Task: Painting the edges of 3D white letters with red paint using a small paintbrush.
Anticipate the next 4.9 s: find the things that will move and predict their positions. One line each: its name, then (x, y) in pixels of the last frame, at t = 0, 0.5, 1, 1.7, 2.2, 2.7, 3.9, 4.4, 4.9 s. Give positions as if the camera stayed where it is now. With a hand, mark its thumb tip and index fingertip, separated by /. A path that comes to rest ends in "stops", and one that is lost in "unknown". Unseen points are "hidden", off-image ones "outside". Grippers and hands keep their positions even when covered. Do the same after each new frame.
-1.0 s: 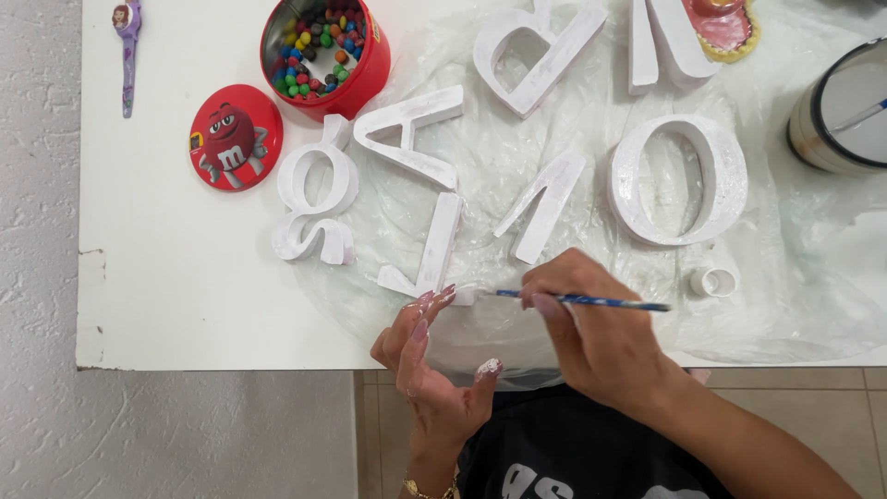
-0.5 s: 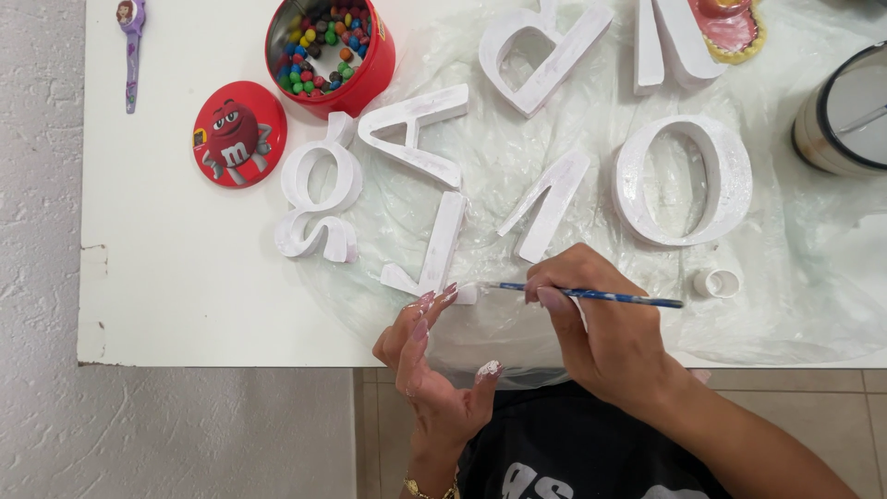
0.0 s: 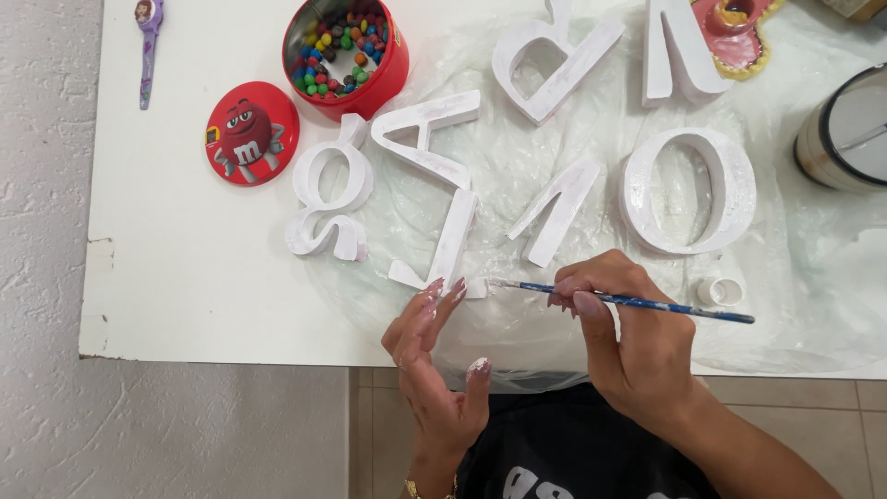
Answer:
small blue paintbrush with white paint smears: (621, 299) (572, 311) (547, 303) (592, 322) (587, 318) (584, 284) (720, 299) (695, 283) (672, 268)
white 3D letter g: (331, 195) (331, 195) (331, 195) (331, 195) (331, 195) (331, 195) (313, 197) (306, 216) (300, 224)
left hand: (482, 358)/(437, 313) (449, 361)/(387, 332) (460, 363)/(396, 332) (464, 364)/(396, 336) (466, 363)/(401, 333) (470, 370)/(408, 339) (363, 259)/(220, 229) (366, 269)/(236, 336) (367, 287)/(259, 278)
right hand: (588, 295)/(571, 289) (544, 306)/(528, 303) (526, 299)/(517, 303) (547, 315)/(536, 314) (549, 314)/(541, 311) (553, 280)/(538, 280) (756, 356)/(725, 306) unknown

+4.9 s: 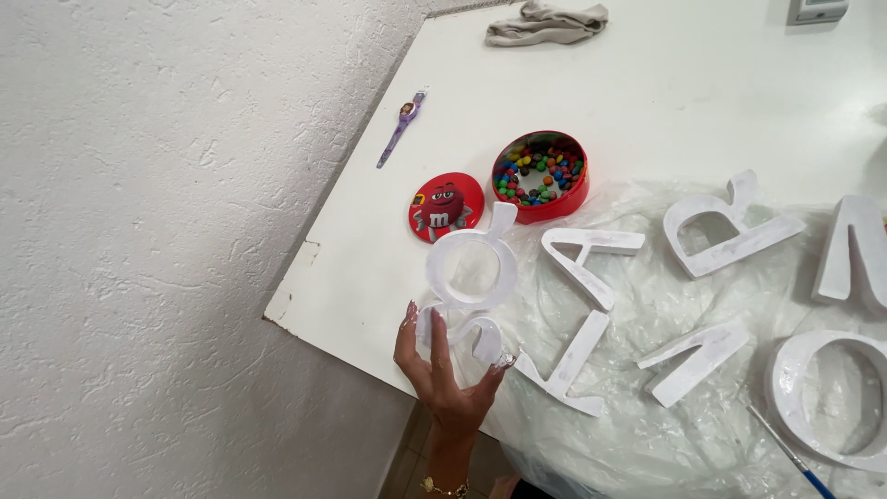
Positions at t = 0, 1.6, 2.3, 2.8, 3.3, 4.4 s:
small blue paintbrush with white paint smears: (808, 475) hidden outside outside outside outside
left hand: (504, 357)/(435, 318) (508, 328)/(412, 299) (466, 352)/(445, 326) (462, 354)/(445, 328) (464, 355)/(445, 327) (460, 350)/(455, 319)

